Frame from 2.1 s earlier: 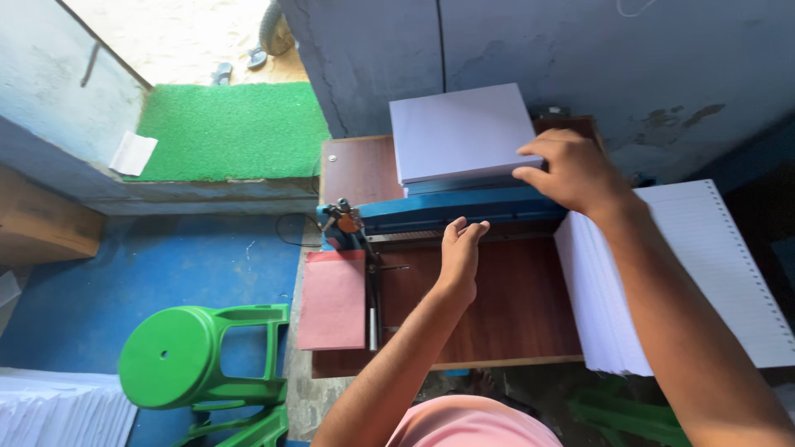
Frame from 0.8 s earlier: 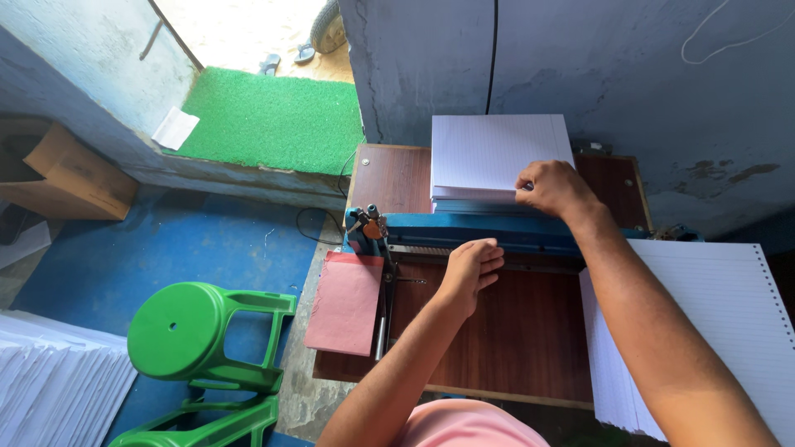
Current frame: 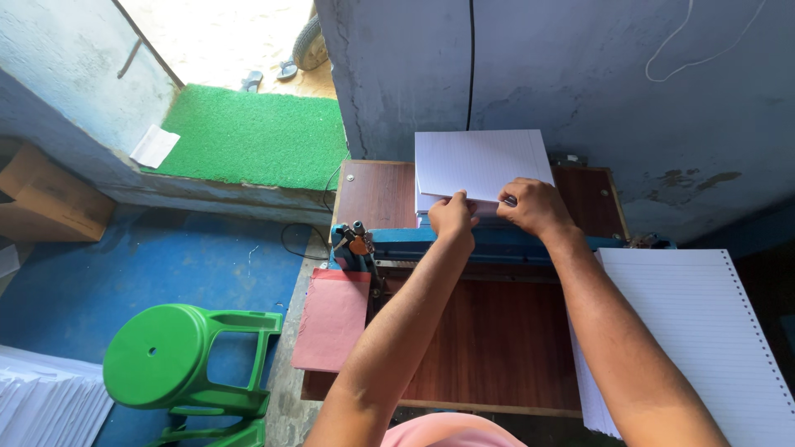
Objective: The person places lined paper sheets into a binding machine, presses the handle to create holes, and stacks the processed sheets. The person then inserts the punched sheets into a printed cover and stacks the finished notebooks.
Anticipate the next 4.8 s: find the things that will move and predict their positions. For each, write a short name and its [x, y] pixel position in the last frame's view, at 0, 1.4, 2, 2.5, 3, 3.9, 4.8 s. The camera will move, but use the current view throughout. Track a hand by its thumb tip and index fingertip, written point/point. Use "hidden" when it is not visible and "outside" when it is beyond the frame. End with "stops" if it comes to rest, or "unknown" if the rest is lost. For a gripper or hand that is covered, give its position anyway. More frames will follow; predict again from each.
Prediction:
thin batch of lined paper sheets: [483, 164] [467, 258] [454, 339] [456, 323] [449, 315] stops
left hand: [461, 191]/[463, 196] [423, 294]/[429, 297] [423, 370]/[427, 378] [426, 345]/[430, 351] [420, 336]/[426, 340] [423, 339]/[419, 340] [422, 343]/[419, 343]
right hand: [501, 202]/[503, 200] [512, 308]/[511, 298] [502, 375]/[505, 371] [518, 350]/[517, 348] [513, 343]/[513, 335] [513, 342]/[520, 332] [508, 341]/[509, 334]

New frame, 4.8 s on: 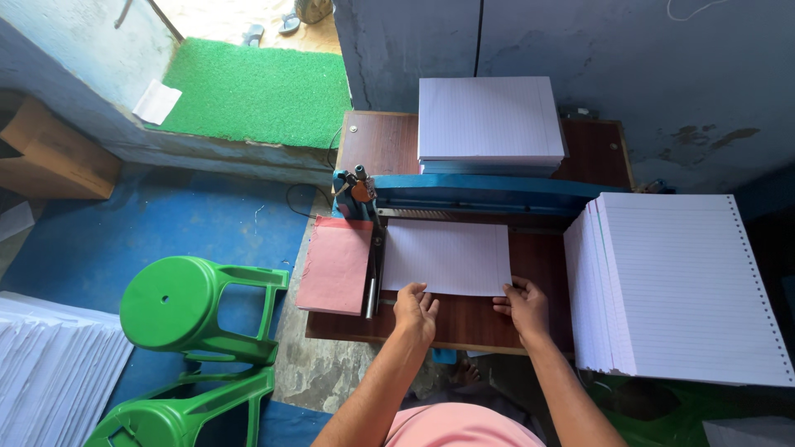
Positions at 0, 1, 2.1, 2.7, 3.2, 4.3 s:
left hand: [421, 283]/[419, 285] [416, 283]/[411, 289] [415, 287]/[410, 289] [412, 292]/[410, 289] stops
right hand: [505, 283]/[507, 277] [488, 296]/[503, 277] [497, 280]/[499, 278] [493, 284]/[492, 276] [497, 284]/[494, 277] [502, 284]/[500, 276]

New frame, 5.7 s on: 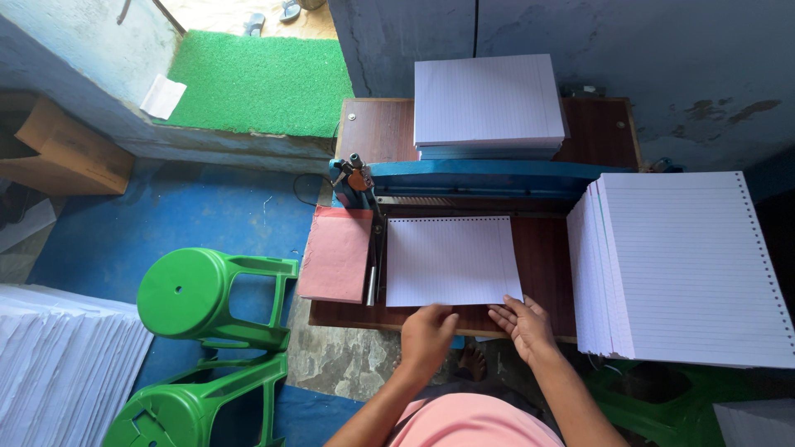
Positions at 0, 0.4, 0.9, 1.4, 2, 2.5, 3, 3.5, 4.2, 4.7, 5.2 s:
thin batch of lined paper sheets: [452, 261] [454, 262] [450, 242] [458, 206] [653, 241] [706, 263] [714, 265] [704, 265] [701, 265] [690, 260] [690, 260]
left hand: [453, 316]/[447, 307] [451, 299]/[466, 275] [436, 256]/[448, 240] [406, 210]/[414, 200] [592, 220]/[594, 216] [656, 235]/[639, 234] [649, 241]/[635, 251] [665, 242]/[631, 259] [691, 235]/[621, 211] [614, 213]/[570, 187] [486, 180]/[472, 170]
right hand: [507, 297]/[505, 296] [510, 294]/[507, 296] [509, 270]/[501, 260] [507, 251]/[504, 245] [717, 271]/[721, 254] [767, 288]/[788, 270] [774, 291]/outside [761, 293]/outside [771, 247]/[770, 255] [762, 224]/outside [511, 141]/[514, 129]

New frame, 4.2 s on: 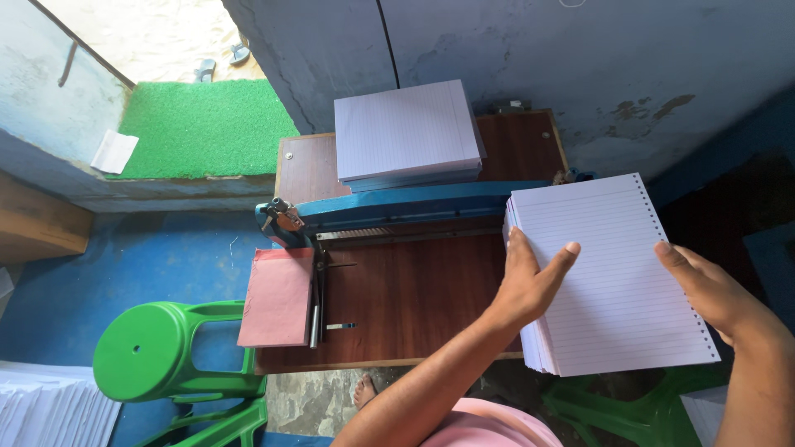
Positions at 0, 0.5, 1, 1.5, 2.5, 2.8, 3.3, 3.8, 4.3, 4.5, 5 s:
thin batch of lined paper sheets: [405, 129] [405, 129] [405, 129] [402, 129] [400, 125] [400, 126] [402, 126] [395, 163] [391, 252] [394, 285] [397, 278]
left hand: [571, 251]/[522, 230] [501, 237]/[468, 212] [387, 215]/[381, 204] [360, 196]/[366, 193] [368, 166]/[380, 166] [364, 145]/[375, 153] [362, 154]/[371, 160] [346, 196]/[359, 205] [341, 302]/[352, 303] [351, 328]/[362, 334] [359, 314]/[366, 320]
right hand: [656, 251]/[667, 255] [632, 234]/[692, 210] [399, 177]/[401, 165] [399, 167]/[402, 167] [397, 157]/[400, 156] [396, 160]/[399, 157] [422, 154]/[419, 165] [428, 192]/[429, 197] [427, 293]/[422, 292] [429, 320]/[434, 319] [430, 307]/[435, 310]

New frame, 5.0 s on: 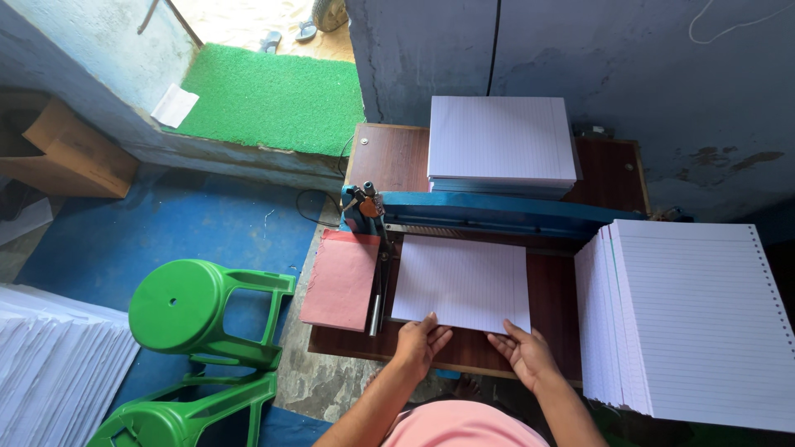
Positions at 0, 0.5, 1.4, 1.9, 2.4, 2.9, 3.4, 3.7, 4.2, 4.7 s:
left hand: [431, 312]/[437, 319] [430, 299]/[439, 306] [426, 306]/[421, 308] [425, 306]/[424, 305] stops
right hand: [506, 320]/[507, 323] [525, 311]/[525, 303] [518, 309]/[517, 301] [508, 287]/[520, 278] [506, 286]/[512, 284] [497, 280]/[516, 278] [490, 279]/[514, 277] stops

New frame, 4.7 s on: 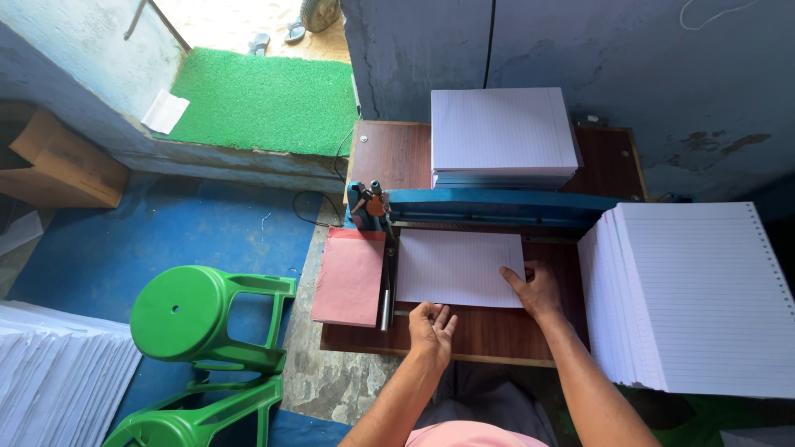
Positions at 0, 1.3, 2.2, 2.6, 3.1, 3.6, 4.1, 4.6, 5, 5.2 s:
thin batch of lined paper sheets: [460, 267] [465, 268] [470, 291] [473, 290] [483, 274] [520, 228] [694, 275] [739, 301] stops
left hand: [434, 305]/[439, 302] [439, 292]/[443, 295] [439, 331]/[445, 335] [491, 344]/[499, 311] [487, 287]/[499, 273] [471, 223]/[476, 214] [620, 222]/[613, 212] [667, 245]/[641, 231] [668, 243]/[642, 225] [672, 248]/[643, 224]
right hand: [499, 269]/[521, 265] [513, 269]/[523, 269] [531, 324]/[531, 326] [534, 319]/[534, 322] [579, 292]/[545, 289] [594, 272]/[584, 265] [790, 311]/[782, 301] outside stops

